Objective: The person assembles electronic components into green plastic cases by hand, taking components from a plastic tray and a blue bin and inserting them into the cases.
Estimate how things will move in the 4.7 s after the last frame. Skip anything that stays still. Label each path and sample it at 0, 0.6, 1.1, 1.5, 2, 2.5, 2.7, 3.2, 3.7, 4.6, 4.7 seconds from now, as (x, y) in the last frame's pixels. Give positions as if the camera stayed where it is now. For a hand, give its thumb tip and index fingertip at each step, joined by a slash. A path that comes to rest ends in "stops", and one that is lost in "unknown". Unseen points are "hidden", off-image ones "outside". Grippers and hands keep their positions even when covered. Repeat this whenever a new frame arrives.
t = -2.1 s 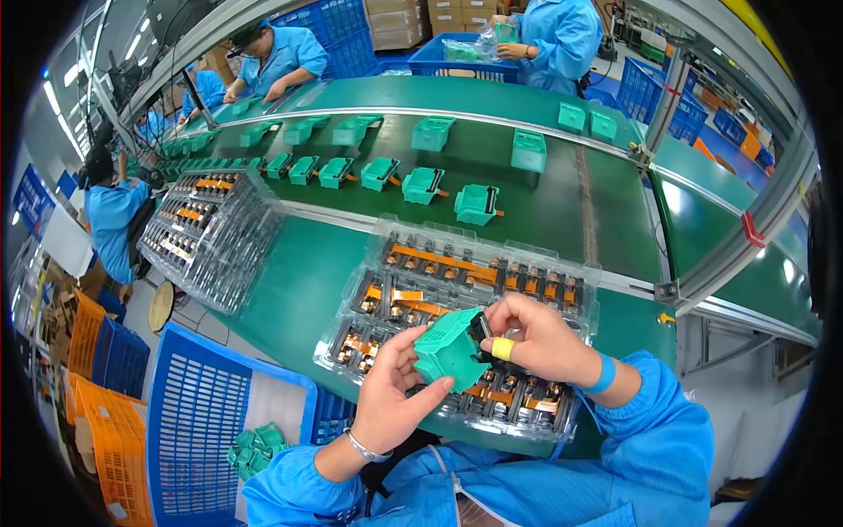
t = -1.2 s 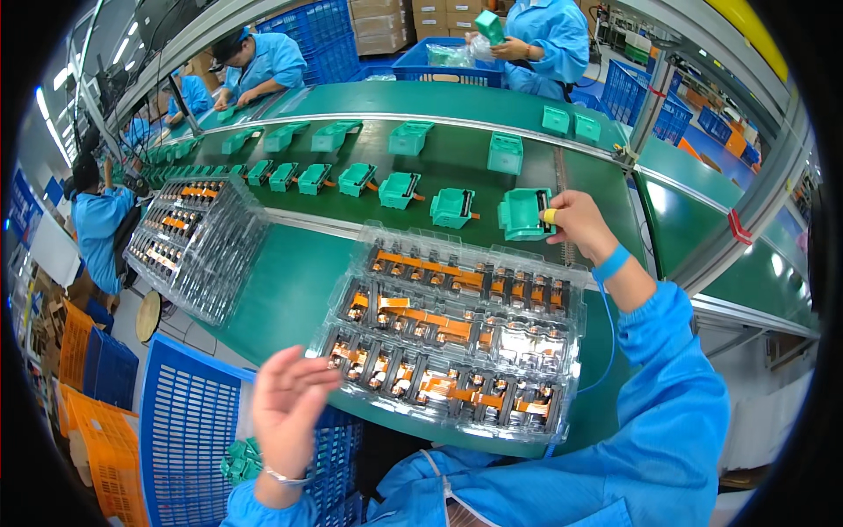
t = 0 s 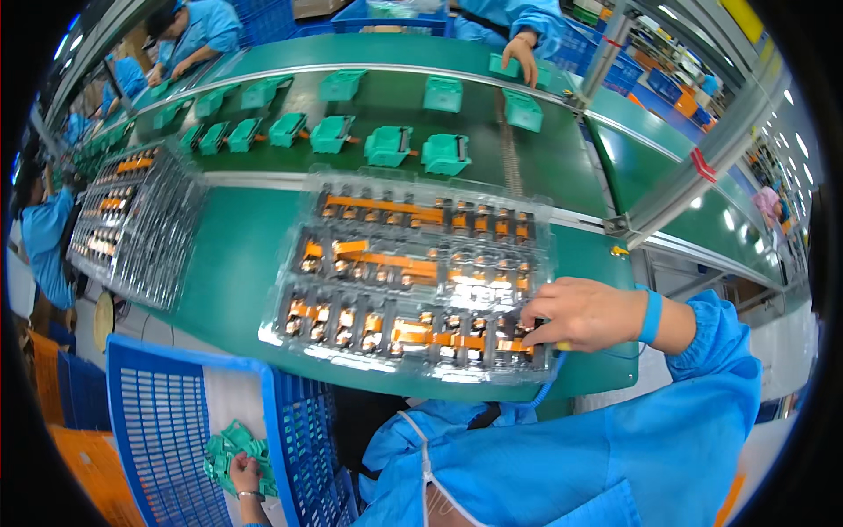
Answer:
green plastic case: hidden hidden hidden (249, 401) (271, 347) (369, 321) (379, 329) (386, 338) (409, 335) (470, 156) (442, 152)
black component with orange ribbon: (532, 340) (497, 292) (459, 351) (468, 337) (446, 322) (417, 296) (410, 299) (417, 314) (440, 314) (489, 152) (459, 150)
left hand: (253, 460)/(245, 453) (269, 448)/(256, 439) (290, 416)/(294, 400) (246, 413)/(239, 404) (242, 377)/(251, 364) (373, 354)/(355, 346) (380, 360)/(360, 354) (383, 370)/(360, 364) (398, 382)/(380, 361) (257, 339)/(236, 319) (231, 345)/(211, 325)
right hand: (557, 344)/(541, 343) (526, 272)/(516, 278) (493, 340)/(486, 328) (495, 329)/(490, 316) (460, 339)/(462, 307) (430, 319)/(432, 302) (427, 318)/(429, 302) (423, 327)/(423, 311) (447, 328)/(453, 312) (492, 146)/(499, 145) (483, 183)/(477, 176)

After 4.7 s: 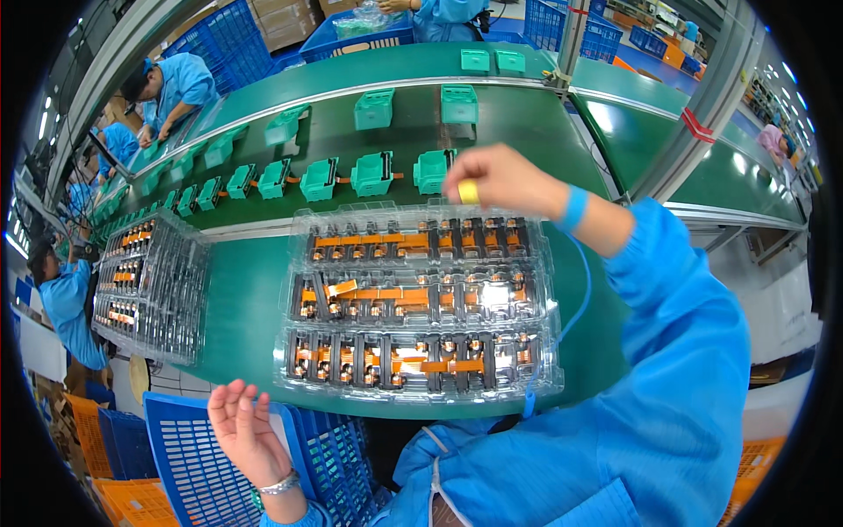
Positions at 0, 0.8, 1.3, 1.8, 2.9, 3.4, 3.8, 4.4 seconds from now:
green plastic case: hidden hidden hidden hidden (403, 314) (417, 327) (428, 333) (488, 156)
black component with orange ribbon: (489, 361) (483, 301) (418, 327) (431, 313) (451, 299) (450, 314) (460, 323) (505, 152)
left hand: (243, 400)/(223, 385) (306, 463)/(293, 454) (337, 378)/(342, 366) (257, 377)/(281, 352) (400, 344)/(387, 326) (418, 364)/(392, 346) (423, 369)/(401, 353) (207, 356)/(191, 338)
right hand: (456, 201)/(450, 194) (488, 305)/(494, 298) (426, 353)/(430, 335) (451, 341)/(444, 325) (463, 322)/(474, 311) (455, 331)/(463, 317) (461, 340)/(471, 327) (496, 156)/(502, 160)

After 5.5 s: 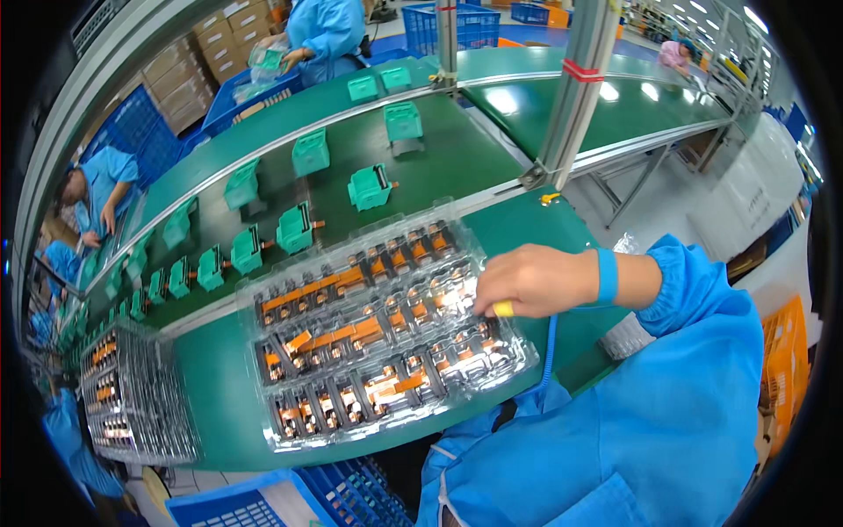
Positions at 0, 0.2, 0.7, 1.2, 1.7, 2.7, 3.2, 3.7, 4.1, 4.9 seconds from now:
green plastic case: hidden (311, 526) (273, 469) (336, 369) (369, 360) (394, 374) (413, 166) (400, 183) (356, 204) (356, 204)
black component with orange ribbon: hidden (429, 372) (416, 350) (423, 317) (396, 325) (414, 350) (434, 157) (412, 173) (368, 193) (368, 193)
black component with orange ribbon: hidden hidden hidden hidden hidden hidden hidden (424, 376) (423, 365) (442, 245)
left hand: outside/(231, 520) outside (266, 469)/(243, 450) (330, 387)/(328, 362) (381, 388)/(358, 378) (403, 400)/(382, 403) (306, 429)/(281, 408) outside (337, 520)/(317, 518) (377, 494)/(363, 501)
right hand: (489, 301)/(479, 297) (469, 352)/(450, 351) (443, 357)/(429, 347) (435, 327)/(422, 308) (414, 341)/(413, 325) (421, 366)/(420, 350) (429, 162)/(435, 162) (408, 176)/(416, 178) (430, 354)/(411, 360) (400, 277)/(391, 269)

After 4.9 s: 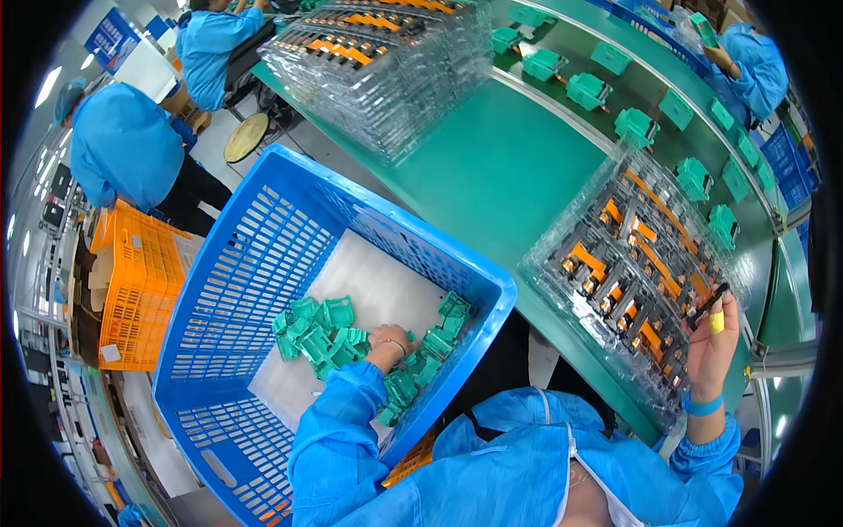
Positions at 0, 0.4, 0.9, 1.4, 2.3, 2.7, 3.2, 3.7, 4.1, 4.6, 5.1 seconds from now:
green plastic case: hidden (390, 335) (443, 262) (631, 302) (639, 335) (639, 348) (649, 341) (716, 239) (722, 227) stops
black component with orange ribbon: (709, 306) (704, 297) (705, 296) (697, 325) (651, 315) (650, 336) (668, 330) (733, 248) (734, 240) (737, 225) (737, 225)
black component with orange ribbon: hidden hidden hidden hidden hidden hidden hidden (624, 321) (624, 321) (628, 320) (651, 334)
left hand: (421, 347)/(400, 334) (377, 330)/(381, 322) (435, 268)/(416, 215) (647, 332)/(636, 269) (642, 368)/(649, 299) (648, 380)/(657, 310) (653, 370)/(656, 309) (521, 271)/(509, 229) (315, 266)/(306, 248) (308, 341)/(300, 332) (408, 325)/(401, 310)
right hand: (722, 300)/(720, 287) (721, 301)/(719, 283) (723, 305)/(718, 293) (734, 338)/(738, 318) (688, 338)/(687, 321) (678, 360)/(677, 340) (691, 344)/(688, 336) (733, 245)/(731, 248) (741, 248)/(742, 243) (641, 348)/(643, 336) (643, 342)/(658, 335)

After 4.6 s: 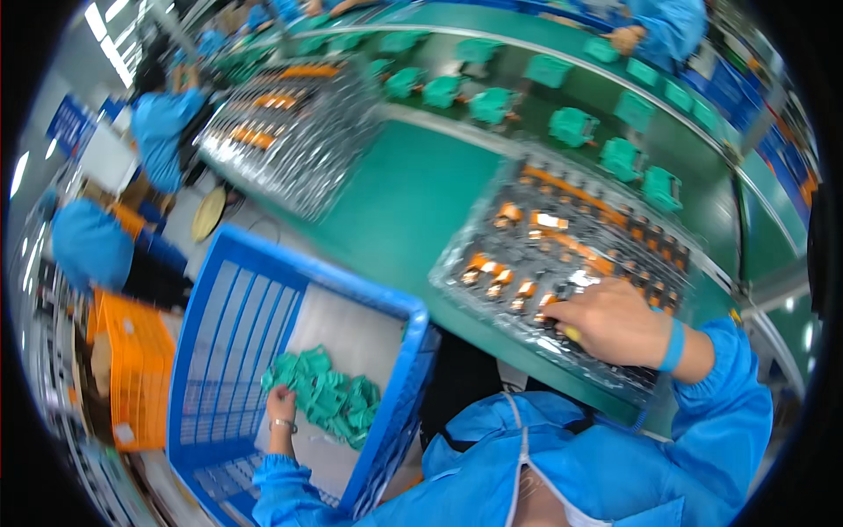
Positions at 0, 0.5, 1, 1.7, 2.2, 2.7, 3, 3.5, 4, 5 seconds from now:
green plastic case: hidden (416, 338) (416, 338) (350, 339) (340, 335) (526, 304) (528, 310) (544, 320) (550, 327) (669, 179)
black component with orange ribbon: (548, 308) (580, 315) (600, 303) (588, 279) (572, 278) (619, 272) (573, 280) (569, 294) (574, 301) (684, 183)
left hand: (292, 395)/(284, 388) (375, 361)/(367, 349) (421, 366)/(413, 333) (336, 352)/(330, 336) (322, 294)/(340, 252) (532, 329)/(518, 258) (532, 333)/(517, 263) (547, 339)/(537, 278) (555, 343)/(548, 281) (478, 277)/(469, 236)
right hand: (565, 333)/(564, 321) (571, 326)/(586, 314) (586, 326)/(611, 289) (587, 284)/(581, 266) (584, 284)/(573, 268) (641, 294)/(639, 268) (597, 305)/(597, 281) (592, 304)/(587, 295) (596, 314)/(597, 306) (689, 186)/(692, 188)

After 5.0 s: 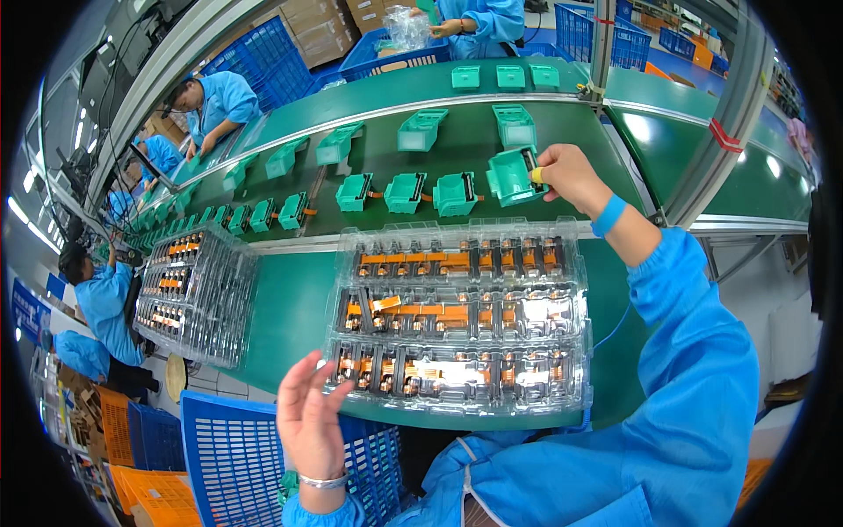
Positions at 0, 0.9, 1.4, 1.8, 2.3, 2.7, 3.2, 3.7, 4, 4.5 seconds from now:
green plastic case: (514, 177) (461, 193) stops
green plastic case: hidden hidden (311, 471) (319, 471) (257, 464) (297, 431) (379, 392) (387, 389) (388, 390) (393, 393)
black component with orange ribbon: (532, 169) (476, 185) stops
black component with orange ribbon: (365, 308) (365, 308) (378, 292) (378, 294) (387, 297) (385, 329) (381, 357) (391, 359) (396, 358) (399, 364)
left hand: (314, 390)/(304, 358) (269, 461)/(262, 455) (289, 486)/(280, 483) (309, 470)/(306, 470) (253, 473)/(246, 467) (288, 429)/(280, 404) (377, 403)/(354, 362) (397, 409)/(364, 360) (392, 410)/(362, 362) (390, 412)/(366, 364)
right hand: (532, 173)/(538, 172) (387, 328)/(378, 310) (383, 304)/(386, 291) (374, 308)/(377, 258) (389, 294)/(381, 282) (388, 344)/(386, 336) (406, 370)/(388, 349) (410, 363)/(402, 350) (410, 364)/(410, 356) (411, 375)/(416, 365)

